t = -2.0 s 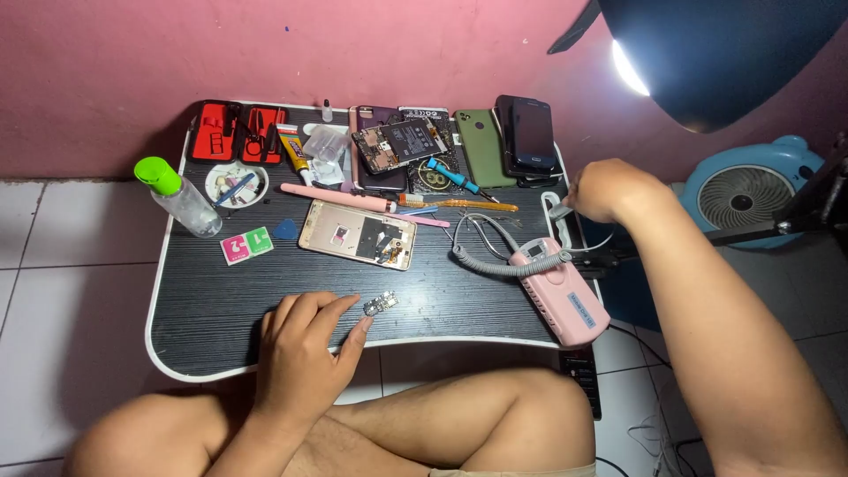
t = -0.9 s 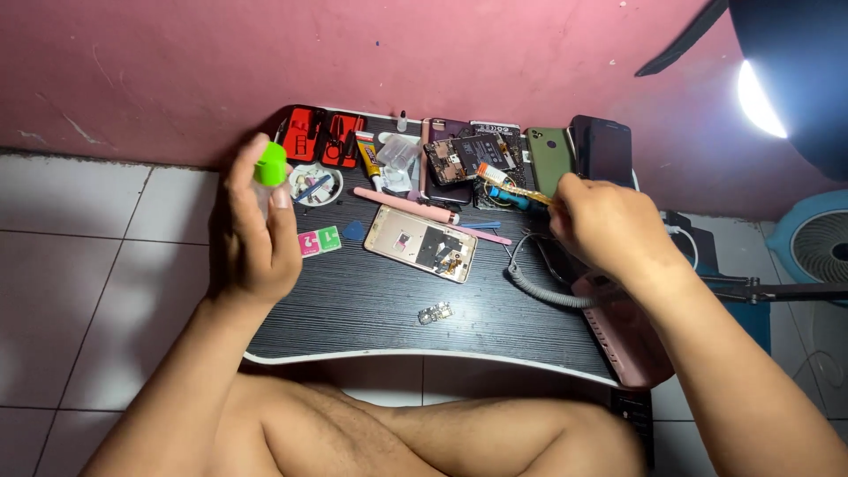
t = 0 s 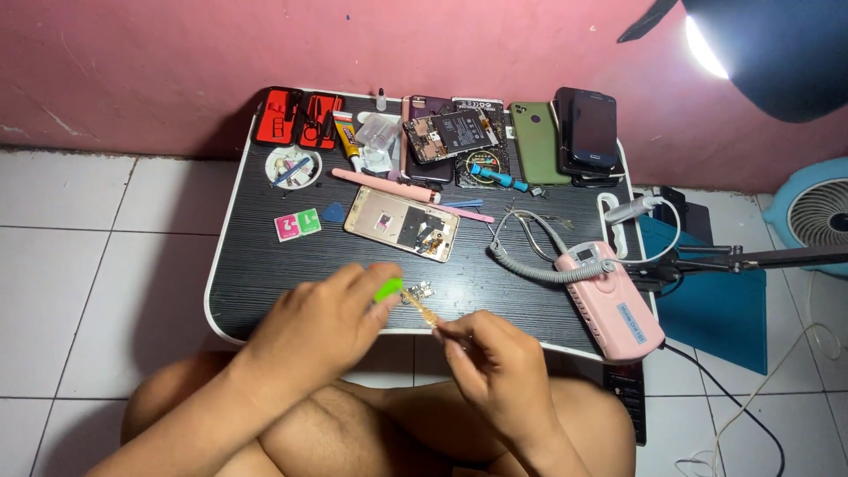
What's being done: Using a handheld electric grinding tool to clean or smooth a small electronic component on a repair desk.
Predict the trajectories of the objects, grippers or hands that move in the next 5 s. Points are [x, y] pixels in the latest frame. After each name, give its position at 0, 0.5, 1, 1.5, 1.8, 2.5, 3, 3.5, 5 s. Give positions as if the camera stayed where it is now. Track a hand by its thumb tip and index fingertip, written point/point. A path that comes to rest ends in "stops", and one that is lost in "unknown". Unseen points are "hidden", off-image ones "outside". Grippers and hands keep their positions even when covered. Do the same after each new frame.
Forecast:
clear bottle with green cap: [376, 293] [219, 180] [238, 177] stops
orange toothbrush: [424, 311] [403, 276] [454, 243] [473, 262] [432, 312] [408, 314] [416, 301] [412, 315] [410, 324]
small circuit board: [420, 290] [420, 290] [423, 286] [399, 290] [409, 288] [385, 281] [400, 296] stops
left hand: [393, 305]/[396, 270] [215, 170]/[198, 138] [259, 182]/[173, 135] [369, 241]/[418, 231] [395, 242]/[439, 221] [345, 234]/[418, 217] [360, 240]/[433, 226] stops
right hand: [449, 342]/[445, 337] [428, 299]/[442, 295] [436, 299]/[464, 297] [490, 298]/[468, 338] [475, 372]/[457, 328] [447, 366]/[429, 337] [448, 345]/[430, 314] [443, 361]/[428, 329] [437, 372]/[422, 337]

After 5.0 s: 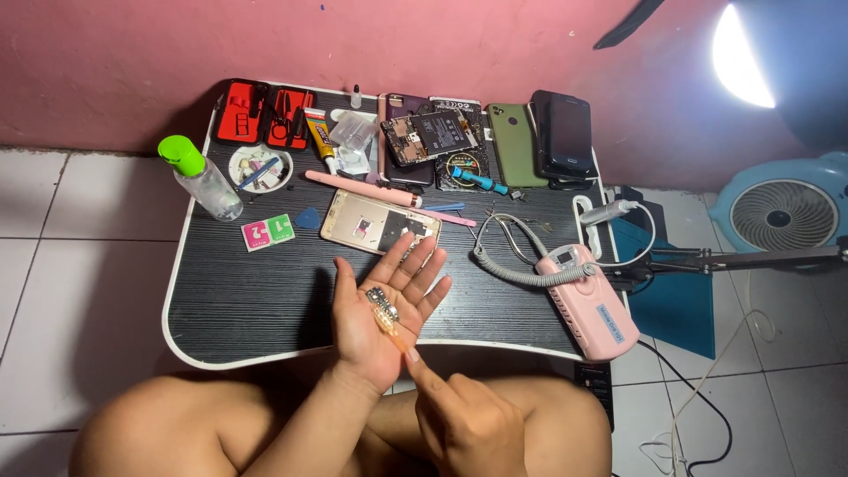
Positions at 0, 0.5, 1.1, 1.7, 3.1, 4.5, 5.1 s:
orange toothbrush: [398, 339] [490, 198] [505, 205] stops
small circuit board: [382, 303] [377, 320] [385, 297] [400, 301] [399, 302] [409, 306] [409, 306]
left hand: [336, 255]/[413, 236] [376, 284]/[392, 239] [400, 285]/[406, 279] [359, 264]/[377, 260] [388, 310]/[388, 291] [388, 320]/[383, 283] [392, 321]/[384, 278]
right hand: [426, 387]/[410, 351] [507, 222]/[521, 219] [447, 274]/[447, 255] [410, 315]/[414, 285] [443, 305]/[430, 299] [397, 173]/[391, 153] [349, 104]/[343, 89]

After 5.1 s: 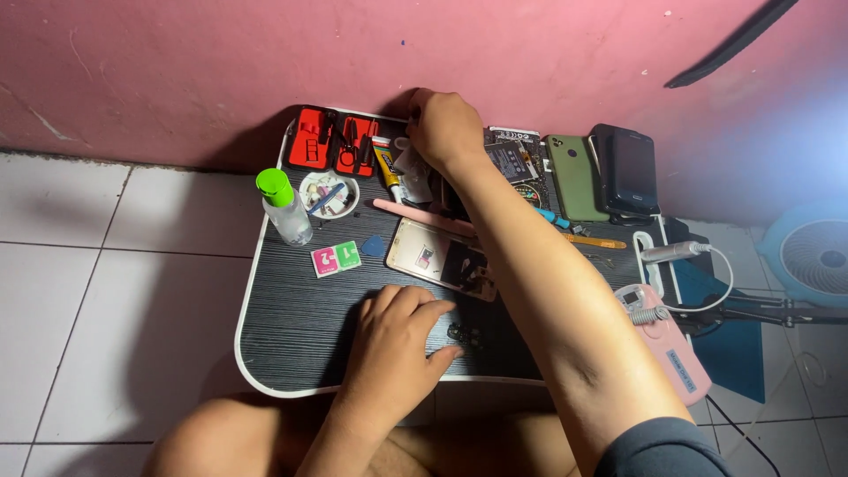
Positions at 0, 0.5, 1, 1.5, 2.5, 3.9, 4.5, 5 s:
pink cordless grinding pen: [425, 217] [421, 216] [418, 212] [311, 326] [329, 303] [414, 305] [419, 312] [454, 367]
left hand: [458, 352]/[452, 308] [455, 321]/[444, 291] [426, 293]/[395, 250] [330, 288]/[347, 275] [357, 287]/[338, 268] [446, 306]/[428, 297] [459, 315]/[439, 305] [501, 353]/[480, 349]
right hand: [415, 130]/[409, 115] [421, 220]/[440, 218] [435, 232]/[438, 217] [360, 190]/[348, 192] [413, 211]/[410, 203] [510, 316]/[508, 317] [504, 320]/[502, 318] [505, 347]/[465, 329]

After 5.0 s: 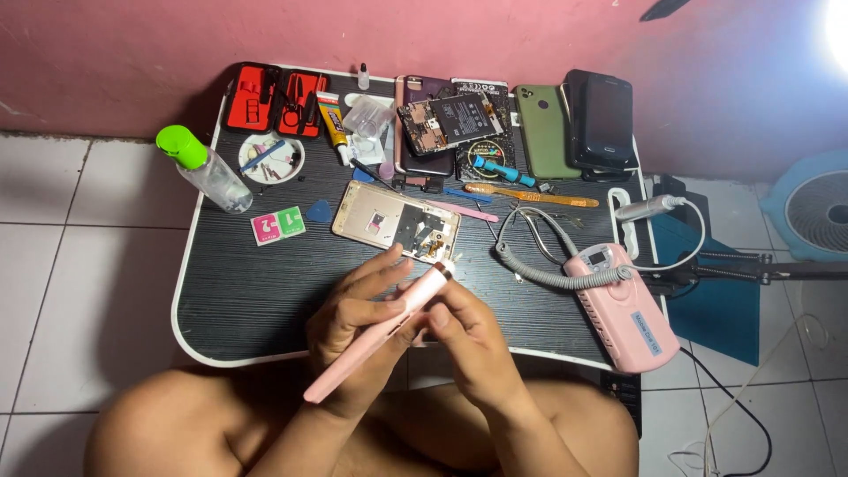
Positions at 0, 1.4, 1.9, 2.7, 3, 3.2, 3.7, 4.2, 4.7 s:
pink cordless grinding pen: [380, 333] [446, 318] [541, 348] [514, 353] [512, 345] [509, 342] [523, 345] [517, 353] [516, 352]
left hand: [425, 316]/[398, 312] [391, 268]/[423, 254] [396, 304]/[387, 280] [409, 316]/[405, 283] [423, 313]/[411, 278] [419, 310]/[414, 277] [401, 312]/[431, 282] [422, 308]/[425, 283] [420, 301]/[426, 286]
right hand: [434, 311]/[403, 293] [510, 442]/[435, 282] [518, 331]/[489, 308] [489, 346]/[472, 326] [487, 334]/[475, 317] [485, 333]/[473, 317] [503, 334]/[487, 315] [496, 344]/[479, 328] [496, 343]/[479, 327]

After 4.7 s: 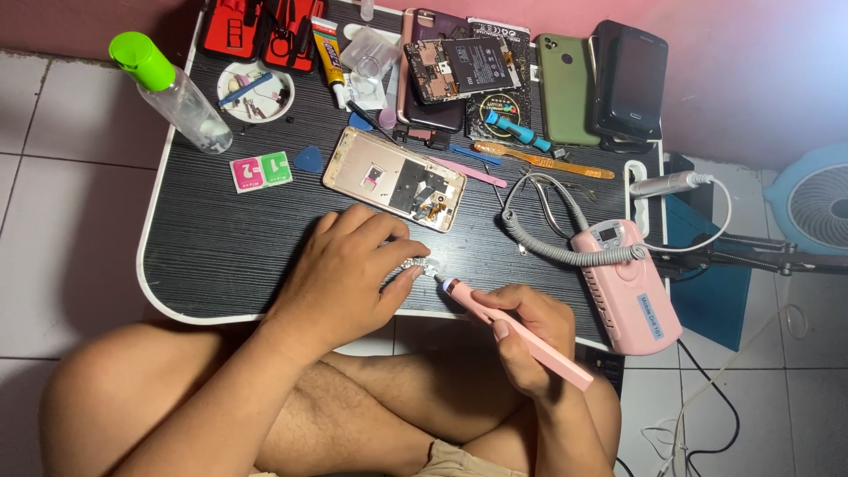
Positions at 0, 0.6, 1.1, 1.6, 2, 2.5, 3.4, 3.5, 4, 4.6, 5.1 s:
right hand: [498, 322]/[480, 302] [502, 323]/[482, 301] [497, 324]/[477, 306] [496, 326]/[478, 307] [494, 325]/[470, 325] [500, 320]/[479, 327] stops

